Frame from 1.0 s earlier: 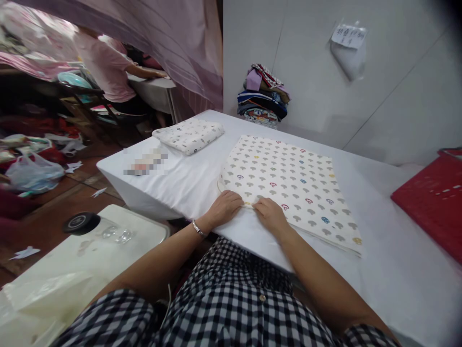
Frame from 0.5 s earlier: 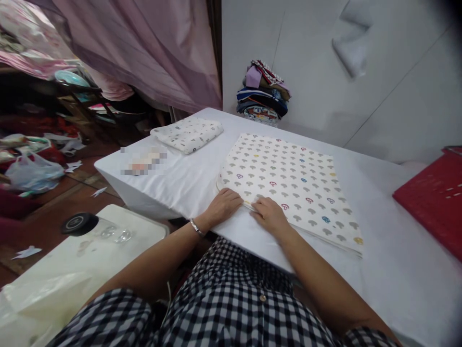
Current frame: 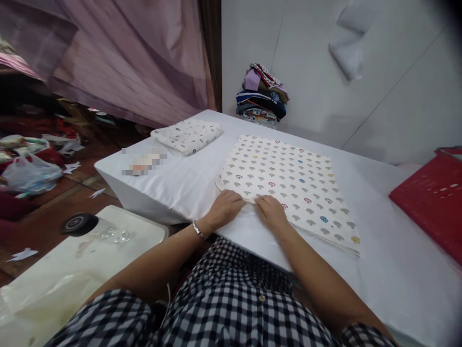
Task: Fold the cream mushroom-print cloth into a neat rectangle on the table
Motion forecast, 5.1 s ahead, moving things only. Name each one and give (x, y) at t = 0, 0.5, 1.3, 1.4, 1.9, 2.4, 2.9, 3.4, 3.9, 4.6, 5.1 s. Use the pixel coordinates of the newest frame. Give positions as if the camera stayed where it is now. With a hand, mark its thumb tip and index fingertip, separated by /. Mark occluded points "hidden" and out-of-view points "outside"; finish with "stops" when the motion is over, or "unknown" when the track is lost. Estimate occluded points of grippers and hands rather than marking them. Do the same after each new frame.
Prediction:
cream mushroom-print cloth: (287, 180) (286, 181) (284, 182) (284, 183) (285, 182) (285, 182) (285, 184) (282, 178) (278, 174) (280, 171) (277, 166)
left hand: (243, 205)/(244, 205) (251, 206)/(249, 207) (239, 211)/(242, 212) (240, 212)/(243, 211) (220, 202)/(223, 203) (217, 201)/(224, 188) (216, 203)/(220, 200) (215, 202)/(219, 200) (221, 192)/(222, 190) (228, 176)/(227, 176) (236, 165)/(237, 165)
right hand: (257, 204)/(253, 201) (259, 202)/(255, 200) (250, 212)/(248, 209) (251, 211)/(248, 208) (252, 212)/(247, 209) (251, 212)/(247, 210) (250, 212)/(247, 211) (253, 212)/(249, 208) (317, 227)/(305, 215) (323, 209)/(313, 204) (323, 187)/(317, 186)

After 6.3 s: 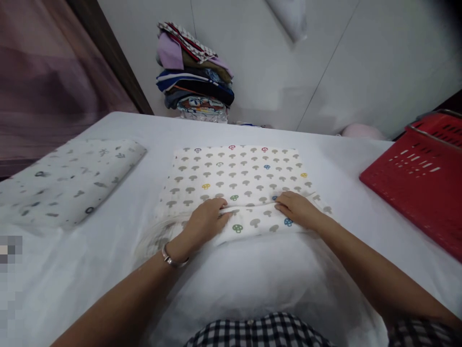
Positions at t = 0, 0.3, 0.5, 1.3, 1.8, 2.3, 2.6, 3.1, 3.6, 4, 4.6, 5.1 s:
cream mushroom-print cloth: (238, 191) (238, 191) (238, 191) (240, 192) (245, 213) (250, 216) (250, 217) (250, 217) (250, 223) (253, 220) (251, 214) (250, 216)
left hand: (230, 213)/(227, 210) (230, 213)/(221, 216) (229, 217)/(221, 216) (231, 253)/(233, 235) (236, 295)/(234, 283) (231, 302)/(232, 290) (231, 302)/(232, 293) (233, 300)/(238, 286) (256, 294)/(260, 285) (251, 301)/(257, 294) (254, 298)/(255, 295) (254, 298)/(253, 296)
right hand: (277, 205)/(277, 208) (278, 206)/(283, 207) (280, 206)/(287, 208) (309, 238)/(310, 234) (316, 280)/(310, 269) (313, 281)/(300, 266) (307, 284)/(295, 272) (271, 285)/(264, 276) (274, 299)/(260, 288) (240, 274)/(230, 242) (200, 260)/(195, 231) (157, 288)/(156, 249)

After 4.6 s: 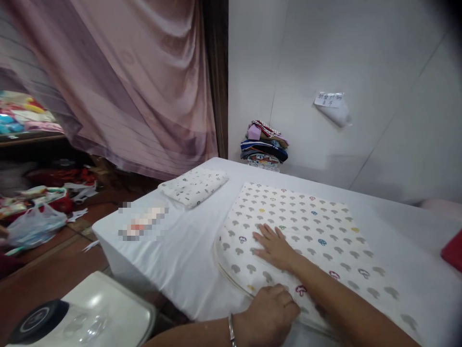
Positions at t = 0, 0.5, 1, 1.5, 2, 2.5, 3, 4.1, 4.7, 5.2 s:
cream mushroom-print cloth: (297, 236) (296, 237) (286, 235) (283, 233) (282, 233) (282, 233) (282, 232) (302, 244) stops
left hand: (293, 319)/(294, 316) (293, 315)/(293, 313) (283, 304)/(297, 304) (287, 303)/(299, 300) (288, 305)/(300, 304) (286, 305)/(299, 304) (289, 306)/(302, 308) (233, 285)/(236, 275) (223, 262)/(218, 257) (221, 262)/(218, 257)
right hand: (254, 253)/(251, 234) (227, 257)/(226, 236) (329, 279)/(323, 260) outside outside outside outside (304, 331)/(296, 291) (227, 263)/(224, 263) (230, 258)/(225, 260)

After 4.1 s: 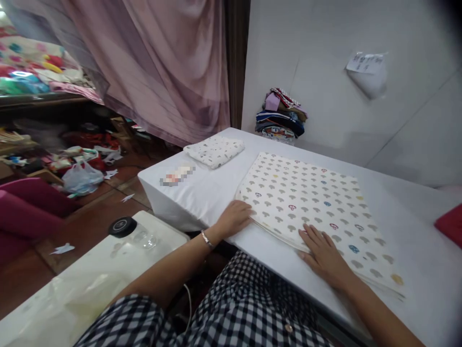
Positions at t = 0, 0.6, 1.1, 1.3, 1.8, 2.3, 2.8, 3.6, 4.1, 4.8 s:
left hand: (252, 219)/(253, 214) (243, 206)/(238, 204) (241, 207)/(237, 204) (241, 207)/(237, 202) (240, 207)/(238, 201) (240, 207)/(238, 200) (241, 207)/(237, 199) (238, 210)/(235, 198) (238, 203)/(235, 199) (233, 202)/(233, 192)
right hand: (301, 253)/(298, 231) (246, 207)/(243, 207) (248, 204)/(244, 205) (245, 207)/(241, 208) (243, 209)/(238, 207) (242, 208)/(238, 206) (244, 206)/(240, 207) (241, 210)/(237, 210) (239, 214)/(235, 212) (250, 232)/(248, 225)

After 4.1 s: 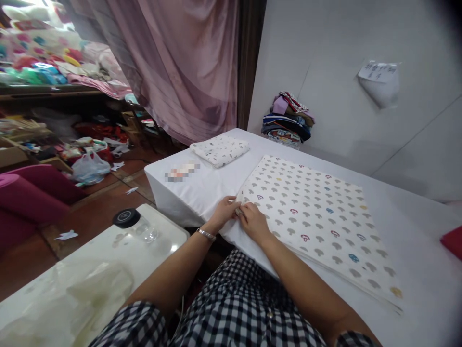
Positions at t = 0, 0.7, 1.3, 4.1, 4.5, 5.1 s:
cream mushroom-print cloth: (312, 205) (309, 205) (301, 202) (291, 197) (289, 201) (293, 200)
left hand: (240, 203)/(238, 199) (235, 202)/(236, 192) (253, 205)/(254, 195) (267, 151)/(262, 154) (268, 149)/(263, 151) (289, 165)/(285, 160)
right hand: (241, 214)/(237, 212) (250, 233)/(249, 226) (326, 232)/(327, 220) (353, 178)/(352, 181) unknown

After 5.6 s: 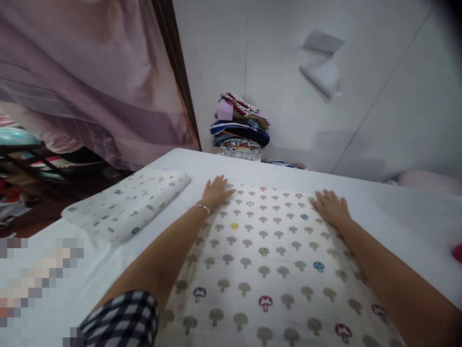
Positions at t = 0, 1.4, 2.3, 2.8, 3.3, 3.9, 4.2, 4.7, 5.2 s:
left hand: (234, 190)/(228, 182) (174, 315)/(180, 284) outside outside outside outside outside outside outside
right hand: (312, 199)/(314, 192) outside outside outside outside outside outside outside outside

